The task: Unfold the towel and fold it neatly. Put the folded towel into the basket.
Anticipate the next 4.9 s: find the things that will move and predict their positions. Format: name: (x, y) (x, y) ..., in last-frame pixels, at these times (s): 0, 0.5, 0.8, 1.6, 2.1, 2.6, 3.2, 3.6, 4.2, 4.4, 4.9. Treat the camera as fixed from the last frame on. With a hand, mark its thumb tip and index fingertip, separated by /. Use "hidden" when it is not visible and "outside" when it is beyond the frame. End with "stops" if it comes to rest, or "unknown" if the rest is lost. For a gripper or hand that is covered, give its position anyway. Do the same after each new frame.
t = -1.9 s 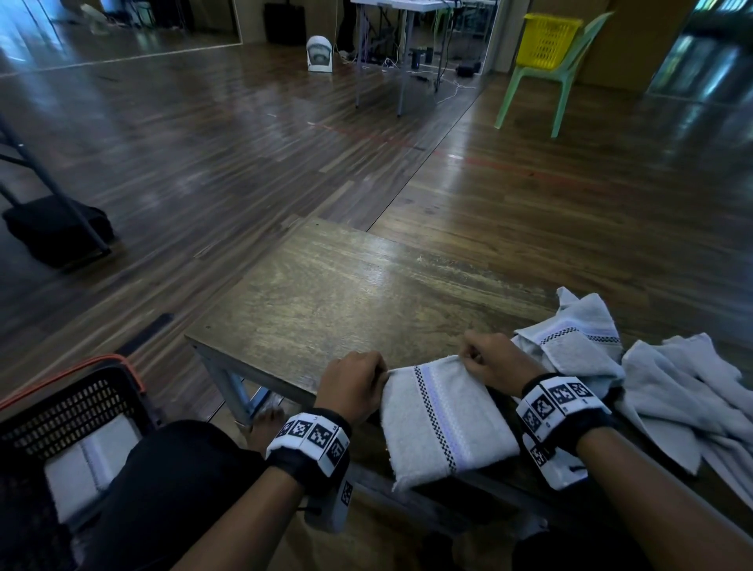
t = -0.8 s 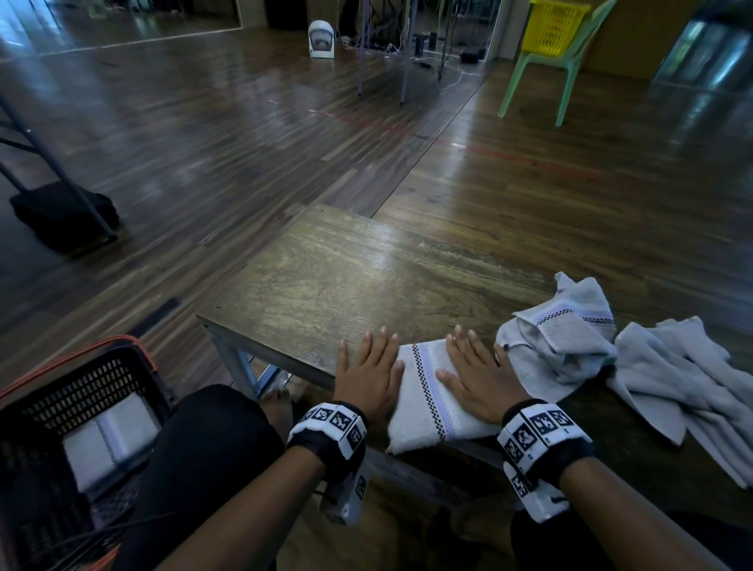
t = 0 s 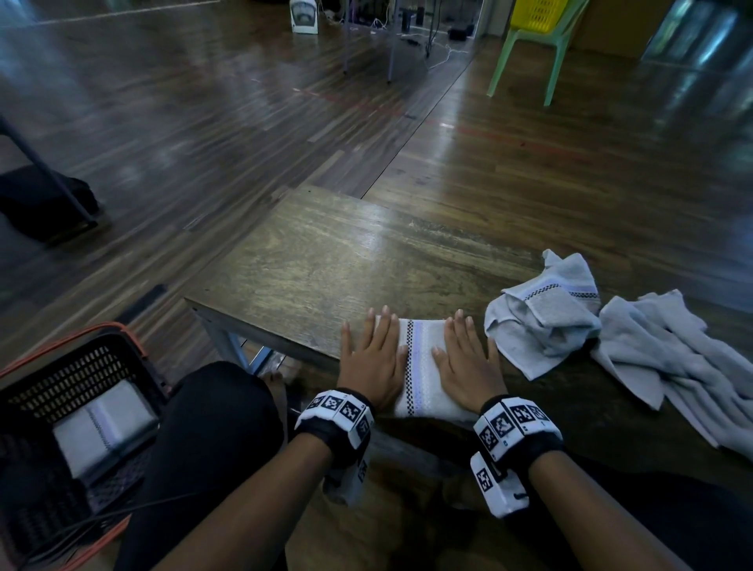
white towel with checkered stripe: (421, 369) (421, 367) (421, 368) (427, 378) (415, 393) (327, 283) outside outside (50, 438) (95, 434) (95, 414)
left hand: (405, 347)/(396, 317) (376, 345)/(361, 346) (383, 352)/(367, 362) (391, 357)/(390, 362) (366, 376)/(369, 365) (203, 277)/(213, 243) outside outside outside (49, 446)/(54, 451) (48, 430)/(53, 423)
right hand: (436, 347)/(448, 318) (465, 347)/(473, 345) (453, 353)/(462, 371) (463, 370)/(461, 370) (467, 385)/(459, 384) (416, 249)/(398, 258) outside outside (75, 394)/(75, 397) (106, 396)/(116, 404) (109, 383)/(107, 388)

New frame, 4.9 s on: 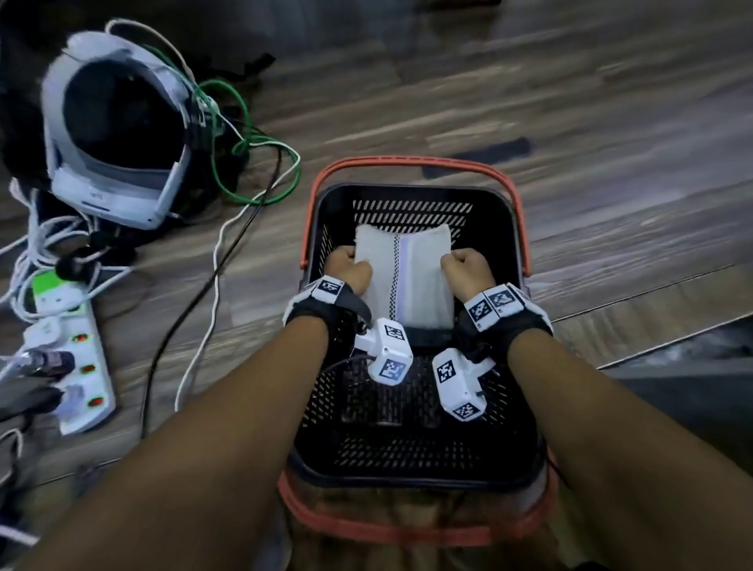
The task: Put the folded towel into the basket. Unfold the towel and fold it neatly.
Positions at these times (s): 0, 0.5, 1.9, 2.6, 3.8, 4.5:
white towel with checkered stripe: (404, 278) (402, 283) (416, 311) (416, 311) hidden hidden
left hand: (364, 266)/(367, 255) (370, 271)/(354, 240) (491, 259)/(401, 250) unknown
right hand: (445, 260)/(441, 266) (429, 271)/(441, 239) outside unknown

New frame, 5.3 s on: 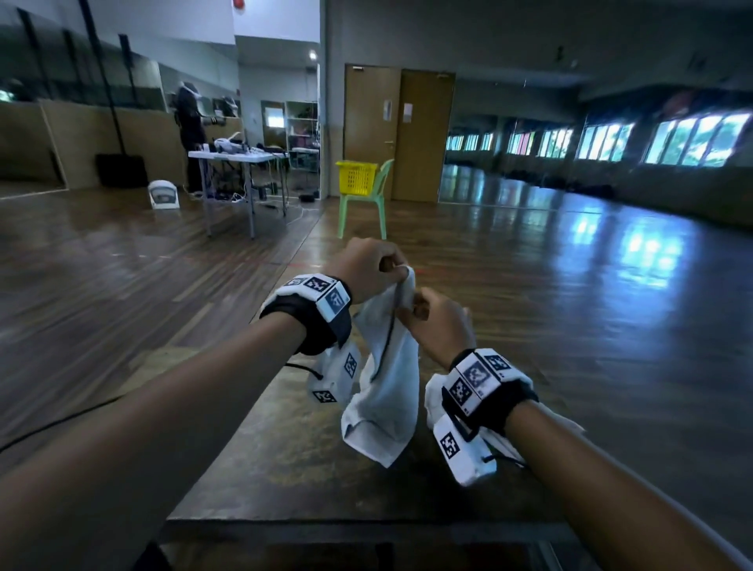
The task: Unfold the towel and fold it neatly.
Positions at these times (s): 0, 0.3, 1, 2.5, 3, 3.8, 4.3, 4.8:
white towel with checkered stripe: (386, 371) (385, 363) (390, 377) (407, 417) (388, 406) (468, 391) (457, 393) (561, 242)
left hand: (405, 268)/(402, 270) (371, 265)/(368, 265) (348, 279)/(347, 280) (410, 335)/(395, 337) (401, 323)/(377, 330) (314, 273)/(315, 279) (445, 167)/(436, 151) outside
right hand: (394, 306)/(406, 311) (417, 288)/(419, 287) (416, 297)/(430, 292) (421, 296)/(422, 300) (431, 302)/(431, 300) (485, 197)/(485, 200) (510, 10)/(507, 10) outside

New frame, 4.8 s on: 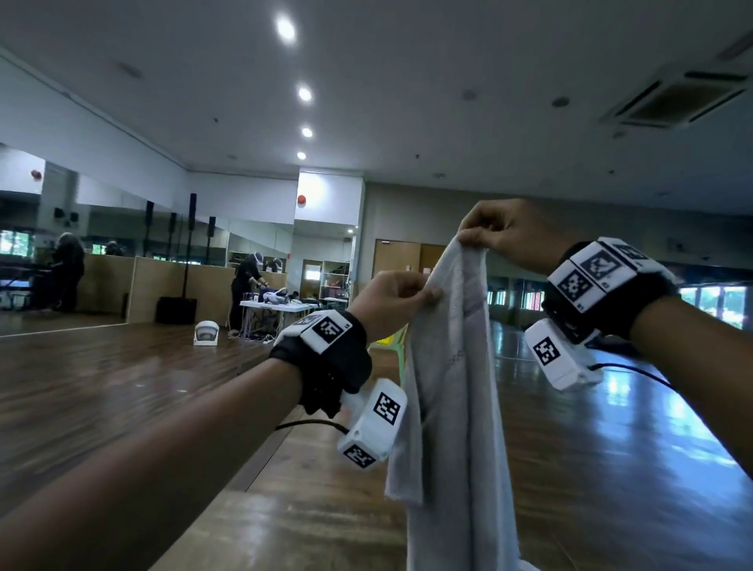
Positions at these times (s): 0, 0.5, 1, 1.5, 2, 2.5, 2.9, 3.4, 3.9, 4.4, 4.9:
white towel with checkered stripe: (455, 424) (406, 405) (392, 365) (391, 387) (363, 469) outside outside outside outside outside outside
left hand: (443, 294)/(443, 303) (326, 283)/(308, 287) unknown
right hand: (457, 236)/(458, 235) (493, 239)/(497, 242) (525, 211)/(528, 211) (485, 263)/(485, 263) (439, 352)/(440, 352) (439, 527)/(431, 523) outside outside outside outside outside

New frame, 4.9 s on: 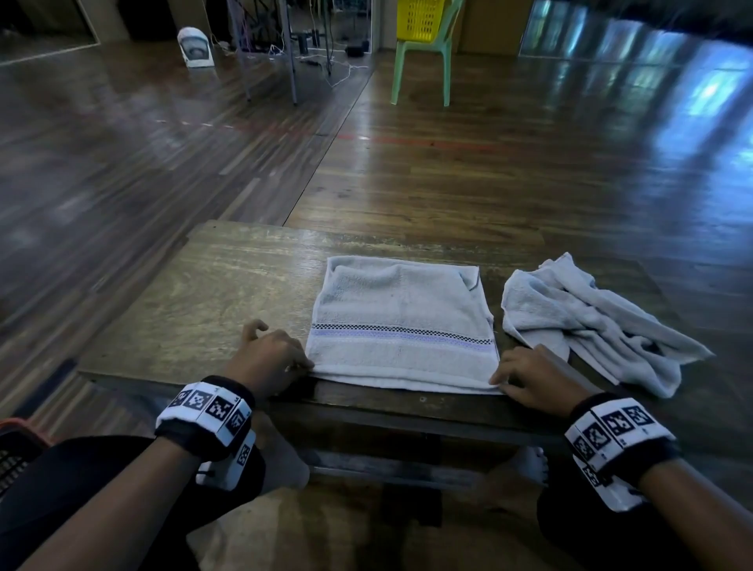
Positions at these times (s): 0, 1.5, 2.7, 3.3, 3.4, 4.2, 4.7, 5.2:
white towel with checkered stripe: (402, 324) (402, 318) (444, 305) (454, 247) (465, 256) (397, 344) (397, 374) (406, 328)
left hand: (303, 363)/(314, 360) (311, 358)/(315, 349) (288, 142)/(276, 141) (214, 45)/(219, 79) (203, 30)/(215, 66) (288, 253)/(290, 246) (301, 369)/(302, 368) (323, 312)/(323, 310)
right hand: (495, 383)/(486, 380) (503, 377)/(498, 373) (635, 173)/(639, 166) (740, 144)/(744, 138) outside (519, 267)/(514, 263) (499, 397)/(495, 394) (508, 325)/(507, 319)

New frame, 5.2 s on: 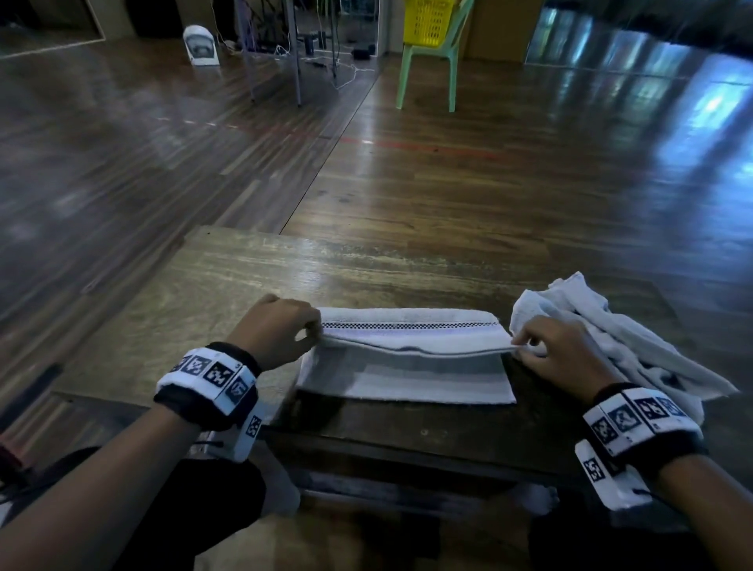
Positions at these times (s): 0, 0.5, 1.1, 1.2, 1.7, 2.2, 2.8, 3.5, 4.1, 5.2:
white towel with checkered stripe: (408, 353) (402, 359) (403, 357) (405, 357) (407, 360) (407, 363) (412, 402) (411, 407) (416, 408) (405, 403)
left hand: (319, 333)/(319, 331) (301, 383)/(310, 376) (304, 377)/(310, 369) (300, 377)/(307, 370) (302, 381)/(308, 374) (298, 396)/(310, 380) (275, 352)/(283, 352) (332, 343)/(346, 328) (354, 339)/(355, 340) (404, 400)/(403, 376)
right hand: (518, 352)/(517, 346) (510, 402)/(496, 387) (508, 387)/(495, 377) (512, 386)/(500, 374) (515, 398)/(506, 387) (514, 411)/(503, 399) (546, 361)/(547, 368) (487, 360)/(483, 346) (472, 357)/(472, 359) (420, 401)/(425, 360)

